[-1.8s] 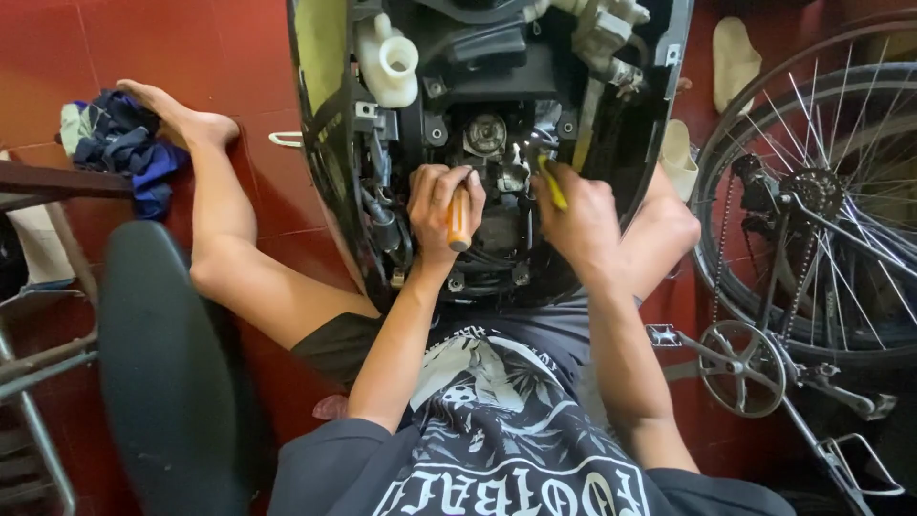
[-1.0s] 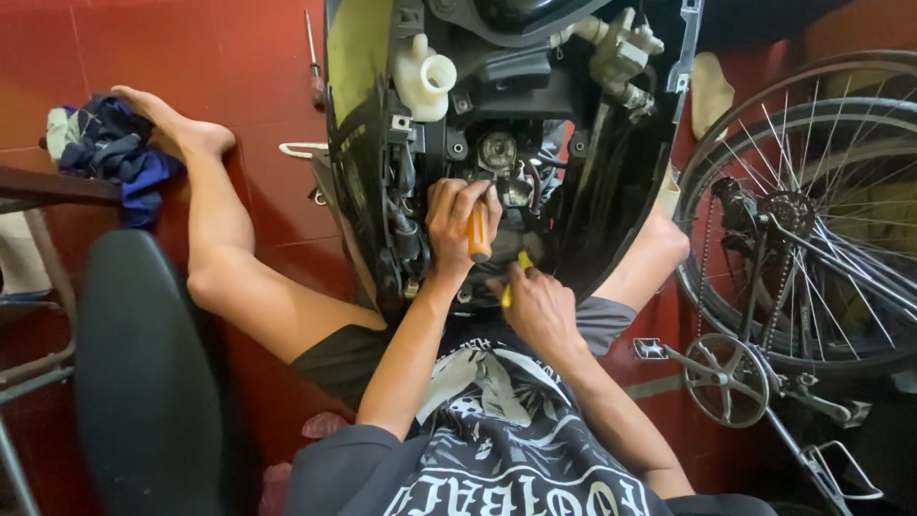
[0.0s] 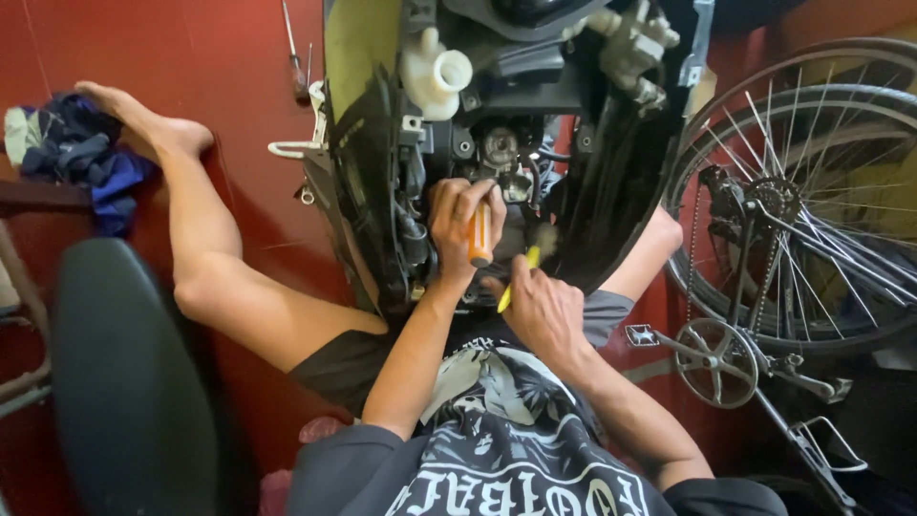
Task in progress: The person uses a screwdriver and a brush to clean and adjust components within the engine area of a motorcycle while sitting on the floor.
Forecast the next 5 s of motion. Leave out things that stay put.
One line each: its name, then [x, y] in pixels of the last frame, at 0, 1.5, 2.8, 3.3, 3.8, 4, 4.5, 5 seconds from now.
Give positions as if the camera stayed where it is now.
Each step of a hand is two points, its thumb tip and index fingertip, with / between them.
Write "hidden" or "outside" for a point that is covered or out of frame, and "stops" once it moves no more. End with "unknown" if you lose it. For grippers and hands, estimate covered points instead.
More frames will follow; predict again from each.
yellow-handled brush: [526, 267] [599, 306] [572, 284] [604, 219] [571, 275] [616, 177] [584, 236] [604, 185]
right hand: [491, 282]/[520, 281] [582, 297]/[584, 300] [509, 306]/[551, 294] [545, 239]/[575, 235] [514, 281]/[556, 280] [569, 185]/[609, 172] [532, 232]/[576, 230] [573, 168]/[610, 174]

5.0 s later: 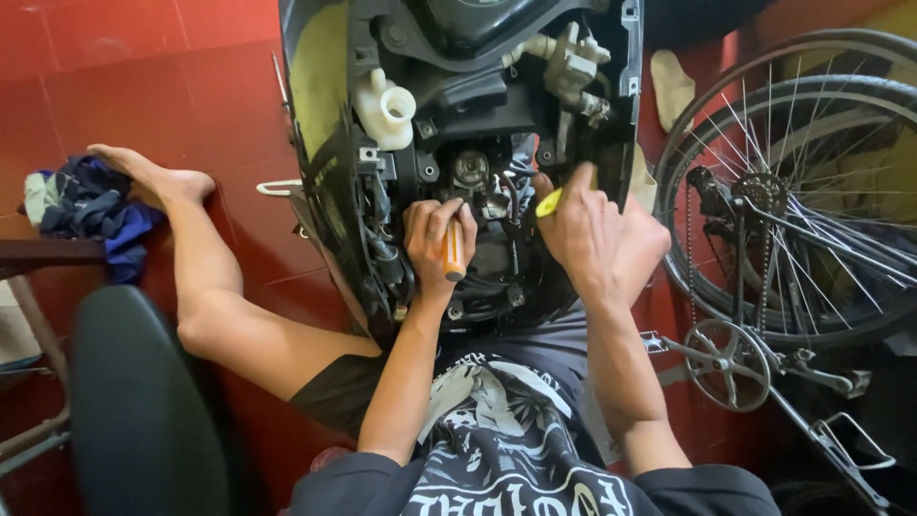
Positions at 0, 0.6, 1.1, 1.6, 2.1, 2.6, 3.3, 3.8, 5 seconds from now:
orange-handled screwdriver: [453, 238] [453, 238] [455, 238] [455, 237] [456, 237] [457, 238] [458, 237] [449, 238] [468, 279]
yellow-handled brush: [567, 192] [575, 185] [577, 204] [562, 256] [563, 259] [567, 227] [575, 232] [541, 207] [520, 196]
left hand: [461, 205]/[462, 207] [462, 203]/[462, 205] [463, 203]/[464, 205] [463, 202]/[463, 204] [464, 202]/[464, 202] [464, 203]/[466, 204] [464, 202]/[466, 206] [458, 202]/[459, 203] [471, 246]/[477, 237]
right hand: [536, 179]/[574, 181] [570, 165]/[590, 200] [546, 202]/[557, 204] [530, 247]/[546, 257] [535, 251]/[546, 256] [534, 243]/[541, 253] [565, 214]/[566, 224] [516, 223]/[525, 190] [526, 192]/[512, 180]

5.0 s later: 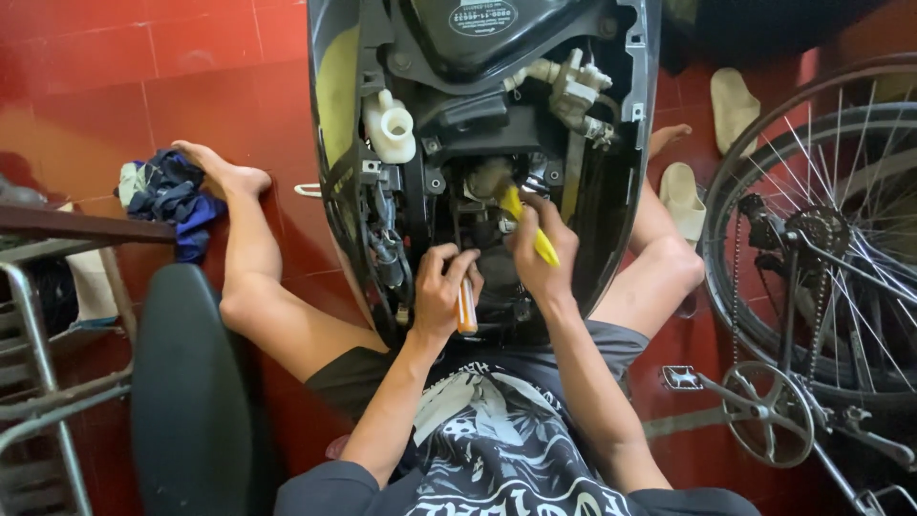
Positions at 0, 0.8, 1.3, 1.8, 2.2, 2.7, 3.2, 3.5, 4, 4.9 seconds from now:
yellow-handled brush: [520, 215] [508, 235] [508, 229] [488, 231] [507, 247] [506, 248] [512, 239] [511, 233] [515, 230] [523, 234]
left hand: [468, 260]/[474, 251] [474, 276]/[475, 272] [478, 279]/[476, 272] [478, 277]/[477, 271] [478, 275]/[476, 270] [479, 278]/[476, 269] [478, 270]/[477, 272] [479, 276]/[477, 269] [480, 273]/[479, 267] [475, 269]/[477, 265]
right hand: [526, 211]/[513, 199] [518, 227]/[505, 226] [510, 222]/[504, 218] [476, 231]/[476, 214] [504, 257]/[499, 232] [499, 247]/[491, 236] [505, 252]/[508, 217] [515, 228]/[507, 234] [517, 222]/[511, 222] [521, 231]/[524, 209]

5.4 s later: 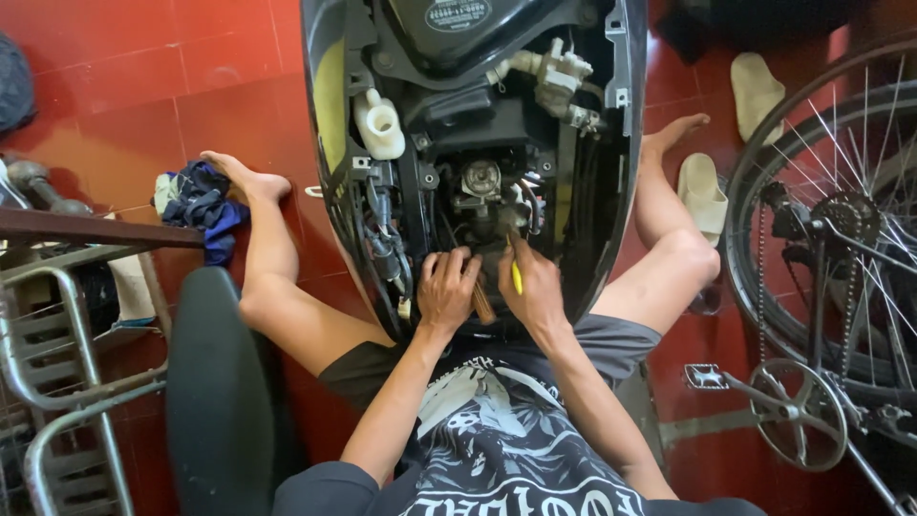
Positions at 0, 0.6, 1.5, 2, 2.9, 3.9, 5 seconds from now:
yellow-handled brush: [513, 254] [519, 254] [515, 260] [515, 251] [494, 231] [480, 237] [481, 230]
right hand: [506, 247]/[503, 237] [518, 247]/[513, 247] [507, 254]/[502, 247] [510, 246]/[505, 245] [494, 229]/[481, 211] [468, 236]/[458, 212] [469, 228]/[461, 215]

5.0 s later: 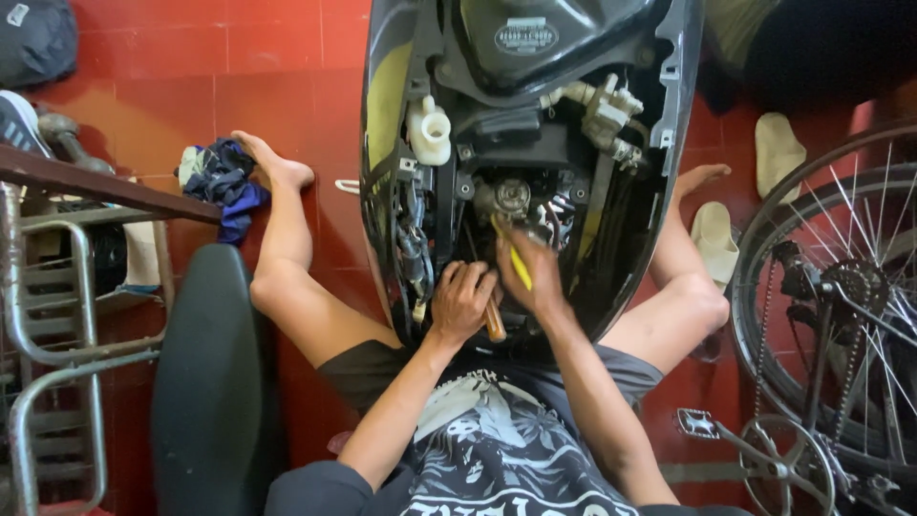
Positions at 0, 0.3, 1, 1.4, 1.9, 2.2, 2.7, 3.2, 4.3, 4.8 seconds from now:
yellow-handled brush: [509, 245] [528, 253] [516, 214] [504, 221] [512, 192] [520, 218] [519, 200] [504, 212] [527, 214] [488, 222]
right hand: [497, 242]/[490, 228] [532, 249]/[521, 233] [504, 203]/[517, 194] [494, 219]/[495, 199] [505, 185]/[506, 188] [510, 214]/[508, 198] [520, 191]/[508, 193] [498, 203]/[493, 198] [534, 203]/[527, 208] [471, 224]/[480, 211]

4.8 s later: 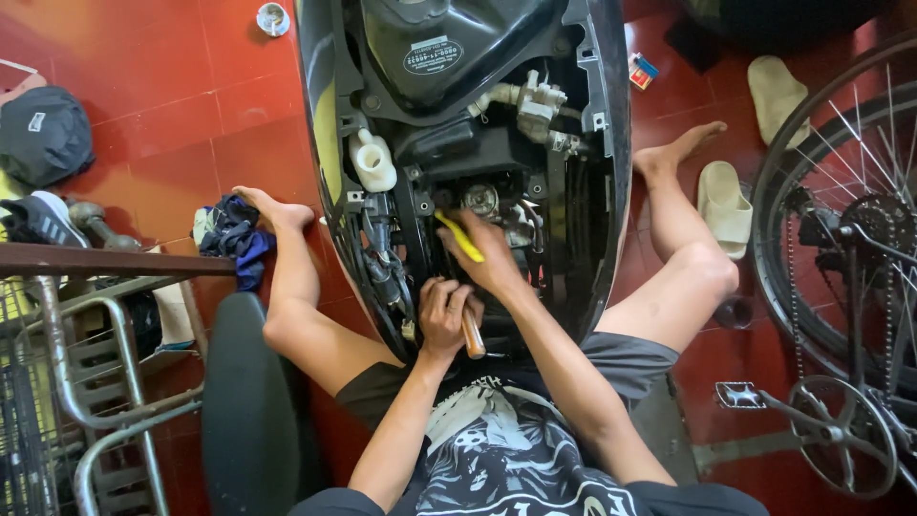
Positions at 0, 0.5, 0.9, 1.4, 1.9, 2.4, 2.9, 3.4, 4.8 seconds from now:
yellow-handled brush: [456, 232] [479, 248] [493, 209] [495, 229] [491, 256] [484, 236] [493, 223] [468, 227] [489, 257]
right hand: [439, 238]/[446, 223] [476, 246]/[473, 250] [481, 201]/[486, 196] [489, 226]/[494, 219] [483, 250]/[482, 250] [473, 235]/[479, 231] [472, 229]/[491, 201] [440, 233]/[455, 218] [470, 266]/[477, 244]

